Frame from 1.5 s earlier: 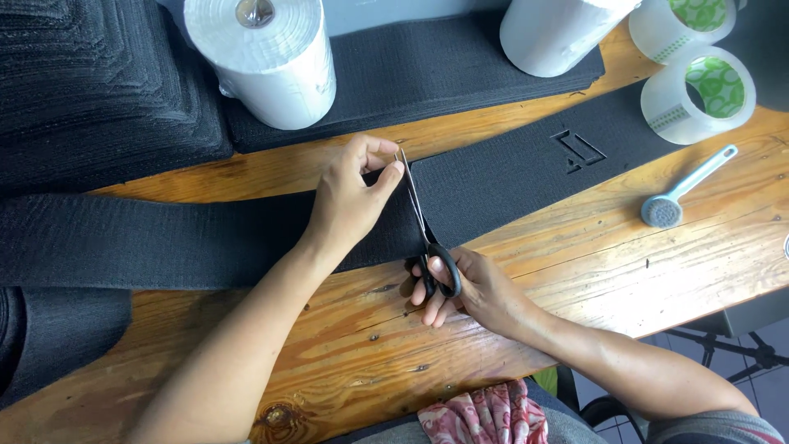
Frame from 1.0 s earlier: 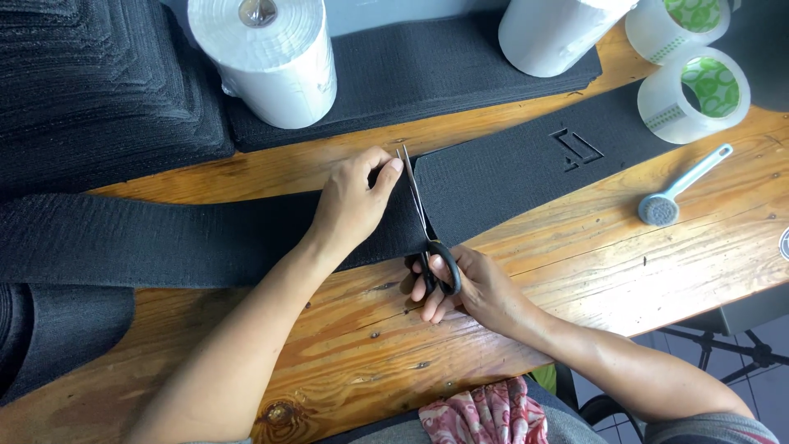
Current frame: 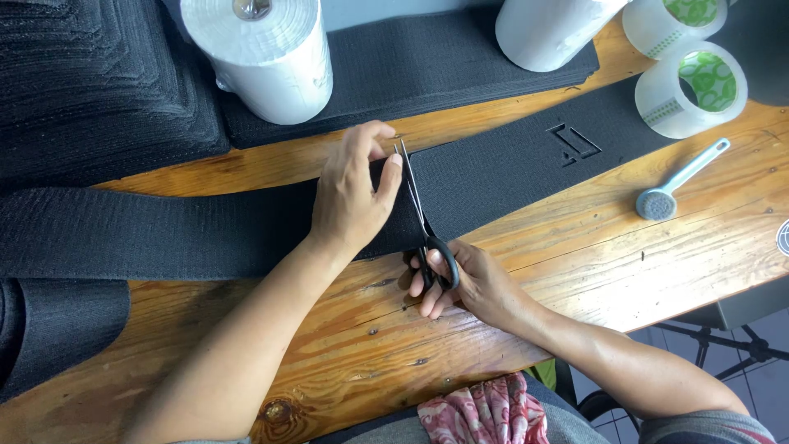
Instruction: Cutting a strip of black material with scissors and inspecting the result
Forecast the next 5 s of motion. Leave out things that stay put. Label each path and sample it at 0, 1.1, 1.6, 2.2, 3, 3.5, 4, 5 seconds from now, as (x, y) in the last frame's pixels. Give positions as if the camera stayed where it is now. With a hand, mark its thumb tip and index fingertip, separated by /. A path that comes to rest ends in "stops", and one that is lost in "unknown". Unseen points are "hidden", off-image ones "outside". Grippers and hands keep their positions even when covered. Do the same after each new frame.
black-handled scissors: (428, 237) (441, 266) (439, 267) (428, 239) (427, 238) stops
long black fabric strip: (247, 232) (274, 218) (267, 216) (245, 222) (250, 224) stops
left hand: (391, 153)/(388, 132) (466, 240)/(472, 141) (462, 231)/(445, 153) (412, 136)/(375, 106) (405, 165)/(392, 169) (402, 161)/(398, 170) stops

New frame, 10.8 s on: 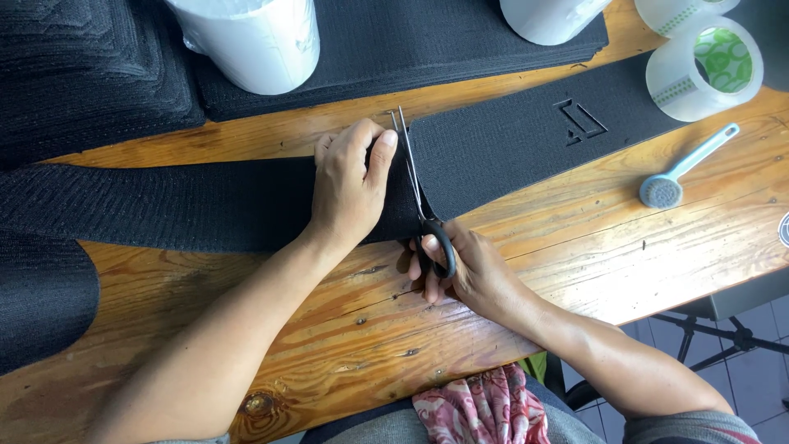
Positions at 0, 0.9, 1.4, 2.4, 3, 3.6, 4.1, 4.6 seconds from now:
left hand: (392, 131)/(390, 148) (390, 131)/(388, 149) (389, 133)/(388, 148) (391, 133)/(388, 150) (391, 134)/(390, 147) (388, 147)/(417, 118) (388, 153)/(410, 127) (389, 154)/(404, 139)
right hand: (418, 234)/(415, 258) (420, 232)/(415, 256) (420, 232)/(415, 256) (421, 229)/(418, 265) (415, 223)/(414, 261) (416, 218)/(415, 260) (414, 219)/(414, 266) (414, 221)/(411, 277)

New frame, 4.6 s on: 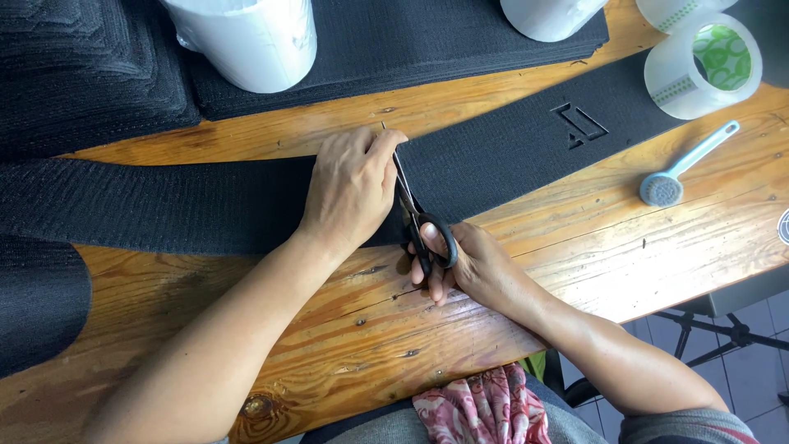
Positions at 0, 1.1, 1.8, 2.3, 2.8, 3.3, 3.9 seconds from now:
left hand: (387, 153)/(402, 137) (389, 136)/(379, 147) stops
right hand: (413, 221)/(410, 277) (418, 226)/(413, 274) (418, 226)/(422, 267) (419, 228)/(423, 264) (418, 230)/(416, 265) (420, 226)/(419, 262) (418, 227)/(421, 269)

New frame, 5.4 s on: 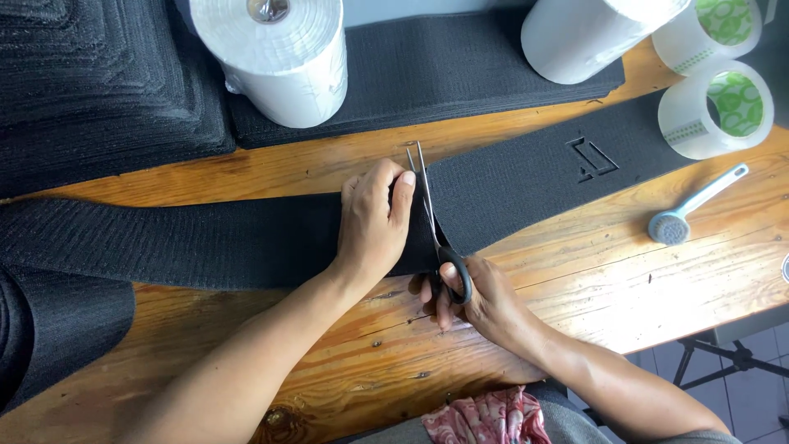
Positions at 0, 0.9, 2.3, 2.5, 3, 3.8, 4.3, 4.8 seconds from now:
right hand: (433, 258)/(433, 309) (435, 262)/(440, 305) (433, 259)/(441, 312) (434, 257)/(442, 303) (430, 258)/(439, 314) (433, 261)/(429, 309) (429, 260)/(436, 325) (431, 258)/(443, 323)

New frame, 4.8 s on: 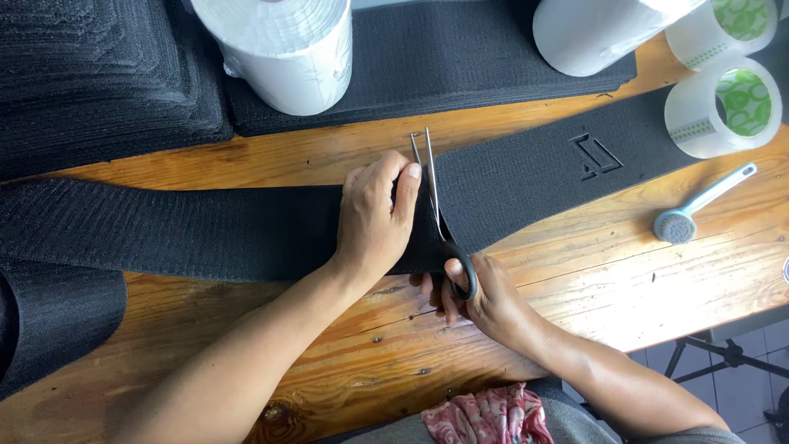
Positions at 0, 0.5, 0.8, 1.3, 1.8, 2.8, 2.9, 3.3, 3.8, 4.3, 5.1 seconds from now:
right hand: (435, 254)/(446, 320) (446, 251)/(450, 316) (440, 252)/(445, 315) (436, 250)/(444, 311) (434, 252)/(446, 316) (437, 257)/(447, 314) (437, 259)/(450, 314) (437, 254)/(448, 313) (440, 256)/(448, 300) (436, 256)/(450, 312) (438, 252)/(451, 298)

